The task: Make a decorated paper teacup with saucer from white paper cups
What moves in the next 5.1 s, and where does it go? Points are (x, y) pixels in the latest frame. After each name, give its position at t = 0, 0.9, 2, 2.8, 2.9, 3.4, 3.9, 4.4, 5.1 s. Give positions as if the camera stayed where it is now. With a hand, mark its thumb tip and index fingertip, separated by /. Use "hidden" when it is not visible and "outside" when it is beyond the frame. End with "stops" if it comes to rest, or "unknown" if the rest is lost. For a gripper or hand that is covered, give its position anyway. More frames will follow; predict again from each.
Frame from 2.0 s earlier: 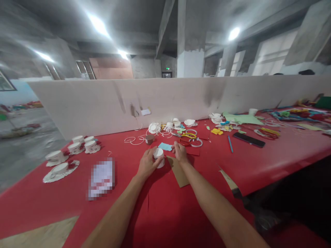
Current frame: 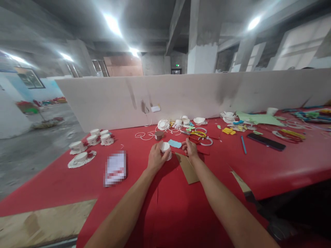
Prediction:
left hand: (168, 150)/(164, 142) (169, 152)/(165, 142) (171, 154)/(168, 143) (171, 154)/(168, 144) (171, 154)/(168, 145) (172, 154)/(169, 145) (172, 154)/(169, 144) (173, 155)/(170, 145) (174, 155)/(170, 147)
right hand: (187, 137)/(183, 144) (182, 140)/(180, 147) stops

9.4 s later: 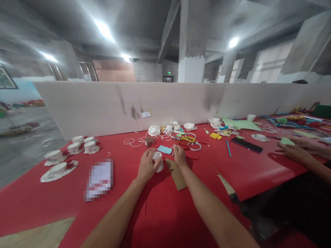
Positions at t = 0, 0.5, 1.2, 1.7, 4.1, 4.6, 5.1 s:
yellow-handled scissors: (186, 138) (186, 138) (186, 138) (186, 138) (186, 138) (180, 141) (184, 138)
right hand: (175, 145)/(171, 150) (175, 145)/(171, 150) (175, 146)/(172, 150) (175, 146)/(172, 150) (187, 139)/(186, 140) (184, 145)/(182, 140) (186, 145)/(185, 139)

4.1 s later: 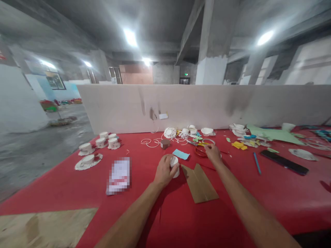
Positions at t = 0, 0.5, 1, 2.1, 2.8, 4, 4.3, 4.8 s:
white paper cup: (175, 165) (175, 166) (175, 165) (173, 165) (174, 167) (169, 160) (173, 166) (174, 167)
yellow-handled scissors: (202, 145) (197, 145) (202, 144) (234, 161) stops
blue pencil: (257, 163) (257, 163) (257, 163) (257, 163) (257, 163) (257, 163) (257, 163) (237, 149)
left hand: (177, 164)/(175, 156) (177, 165)/(175, 156) (177, 165)/(175, 156) (176, 163)/(174, 154) (177, 163)/(172, 152) (163, 151)/(166, 153) (175, 163)/(173, 154) (178, 165)/(175, 156)
right hand: (206, 146)/(205, 147) (201, 151)/(199, 146) (204, 151)/(203, 144) (199, 155)/(192, 148) (196, 157)/(192, 154) (227, 158)/(230, 155) (218, 153)/(217, 148) unknown

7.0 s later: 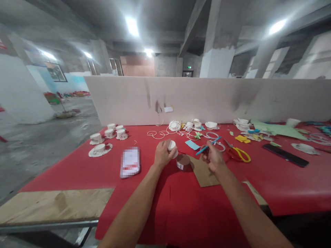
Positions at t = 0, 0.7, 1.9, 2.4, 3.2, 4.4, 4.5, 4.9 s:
white paper cup: (173, 149) (173, 157) stops
blue pencil: (208, 145) (201, 157) (203, 158) (210, 158) (207, 160) (205, 159) stops
left hand: (175, 148)/(172, 140) (177, 152)/(176, 148) (177, 159)/(176, 147) (180, 155)/(181, 144) (180, 151)/(178, 145) stops
right hand: (206, 141)/(202, 149) (187, 156)/(189, 157) (189, 156)/(190, 157) (195, 153)/(197, 154) (189, 158)/(187, 159) (184, 157)/(182, 158) stops

